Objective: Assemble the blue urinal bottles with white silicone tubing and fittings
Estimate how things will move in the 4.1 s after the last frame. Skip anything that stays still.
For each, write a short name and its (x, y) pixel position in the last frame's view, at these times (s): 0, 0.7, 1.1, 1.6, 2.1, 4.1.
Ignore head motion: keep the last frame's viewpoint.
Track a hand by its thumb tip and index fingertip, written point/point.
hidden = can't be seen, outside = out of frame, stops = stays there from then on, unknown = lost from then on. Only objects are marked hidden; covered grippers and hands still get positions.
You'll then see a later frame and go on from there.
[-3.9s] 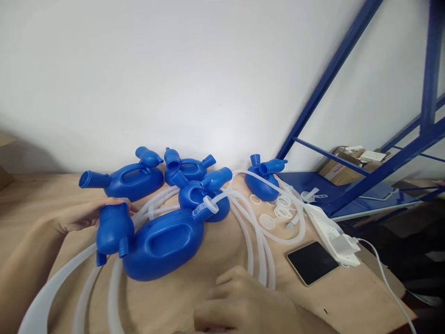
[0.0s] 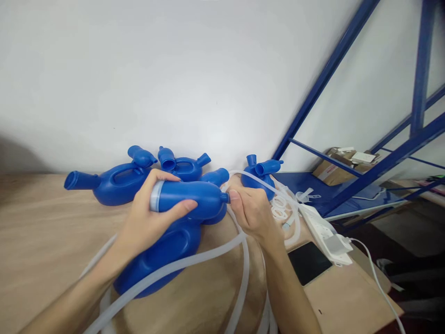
blue funnel attachment: (189, 199) (170, 180) (177, 185) (175, 184) (159, 183) hidden
white corrugated tube with cap: (174, 266) (167, 262) (169, 260) (164, 265) (165, 293) hidden
left hand: (194, 195)/(178, 182) (169, 178)/(153, 164) (180, 185)/(162, 171) (180, 189)/(160, 169) (140, 177)/(136, 153) unknown
right hand: (231, 190)/(229, 205) (222, 184)/(224, 173) (225, 184)/(223, 172) (219, 185)/(217, 175) (223, 226)/(204, 178) (265, 224)/(246, 194)

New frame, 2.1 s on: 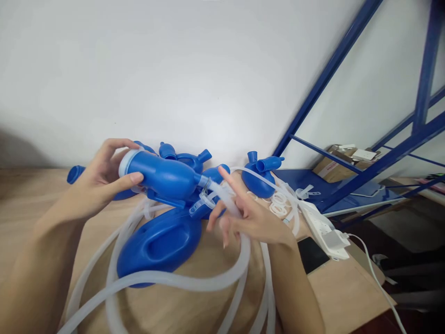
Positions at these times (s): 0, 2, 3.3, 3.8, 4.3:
blue urinal bottle: (159, 245) hidden hidden (29, 198) (29, 198)
white corrugated tube with cap: (170, 280) hidden hidden (86, 176) (86, 176)
white silicone ring: hidden hidden (254, 199) (268, 171) (249, 173)
right hand: (226, 219)/(207, 173) (265, 219)/(247, 189) (250, 204)/(251, 203) (276, 171)/(271, 172) (254, 176)/(255, 175)

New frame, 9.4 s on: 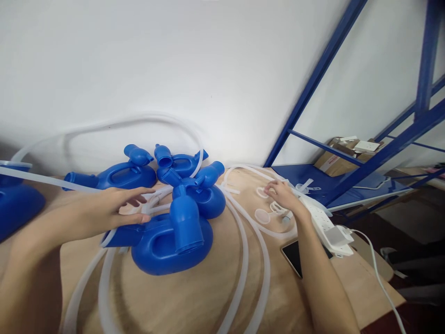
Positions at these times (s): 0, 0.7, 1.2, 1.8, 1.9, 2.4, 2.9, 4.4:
blue funnel attachment: (186, 221) (185, 219) (183, 226) (177, 233) (177, 235) (172, 240) (174, 250) (211, 228)
white silicone ring: (263, 192) (169, 205) (161, 195) (159, 180) (160, 181) (159, 176) (160, 178) (189, 229)
left hand: (150, 213)/(159, 191) (177, 221)/(182, 175) (170, 207)/(175, 186) (170, 187)/(153, 176) (171, 187)/(153, 177) (170, 181)/(154, 172) (173, 184)/(157, 175) (199, 260)/(209, 197)
right hand: (265, 190)/(265, 193) (184, 232)/(182, 210) (193, 221)/(170, 211) (179, 242)/(178, 216) (177, 242)/(175, 214) (177, 243)/(170, 223) (178, 246)/(168, 240) (210, 242)/(203, 218)

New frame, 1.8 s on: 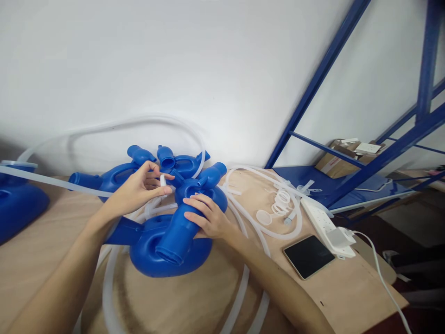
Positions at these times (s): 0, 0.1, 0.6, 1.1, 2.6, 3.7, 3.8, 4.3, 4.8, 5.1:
blue urinal bottle: (167, 252) (167, 252) (167, 252) (167, 252) (167, 252) (183, 246) (188, 246) (203, 246) stops
blue funnel attachment: (179, 234) (180, 235) (175, 241) (176, 250) (215, 228) (262, 190) stops
white silicone ring: (163, 181) (164, 182) (163, 177) (164, 179) (193, 229) hidden hidden hidden hidden hidden
white corrugated tube with cap: (265, 302) (265, 302) (265, 302) (265, 302) (265, 302) (265, 302) (265, 302) (258, 284) (260, 285) (244, 287)
left hand: (174, 188)/(156, 177) (175, 188)/(157, 178) (174, 182)/(158, 173) (177, 185)/(161, 176) (204, 259)/(214, 198) (154, 224)/(159, 208) (158, 225)/(164, 205) (179, 223)/(188, 200) (176, 223)/(185, 196) (174, 223)/(182, 194)
right hand: (182, 242)/(181, 217) (180, 243)/(178, 215) (179, 244)/(173, 224) (181, 247)/(171, 241) (214, 243)/(207, 219) (234, 193)/(233, 189) (232, 191)/(232, 191) (247, 167)/(246, 167) (267, 158)/(267, 158) (240, 170)/(247, 161)

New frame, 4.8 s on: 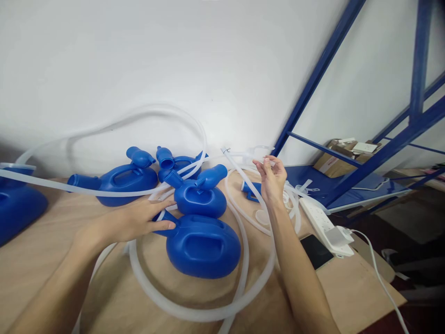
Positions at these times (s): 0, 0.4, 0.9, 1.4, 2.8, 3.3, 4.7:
blue urinal bottle: (203, 246) (203, 247) (203, 247) (212, 248) (212, 251) stops
white corrugated tube with cap: (259, 284) (244, 286) (246, 289) (234, 290) (185, 320) (186, 326) (185, 331)
left hand: (175, 223)/(184, 197) (173, 224)/(181, 195) (173, 223)/(180, 195) (188, 227)/(191, 199) (154, 203)/(166, 194) (194, 224)/(194, 203) (192, 221)/(192, 217)
right hand: (265, 158)/(265, 158) (238, 171)/(245, 161) (228, 178)/(235, 168) (248, 161)/(248, 156) (200, 245)/(194, 218) (201, 242)/(207, 234) (189, 227)/(206, 231)

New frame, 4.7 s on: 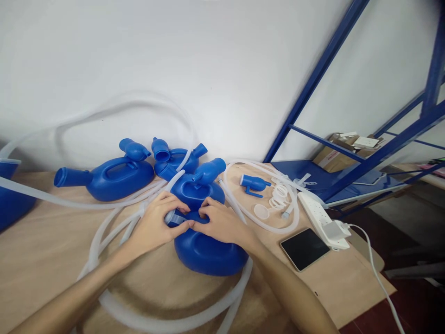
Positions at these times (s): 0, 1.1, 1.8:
left hand: (189, 217)/(189, 213) (174, 230)/(185, 213) (183, 230)/(180, 209)
right hand: (186, 223)/(204, 227) (188, 242)/(198, 225) (184, 248)/(172, 215)

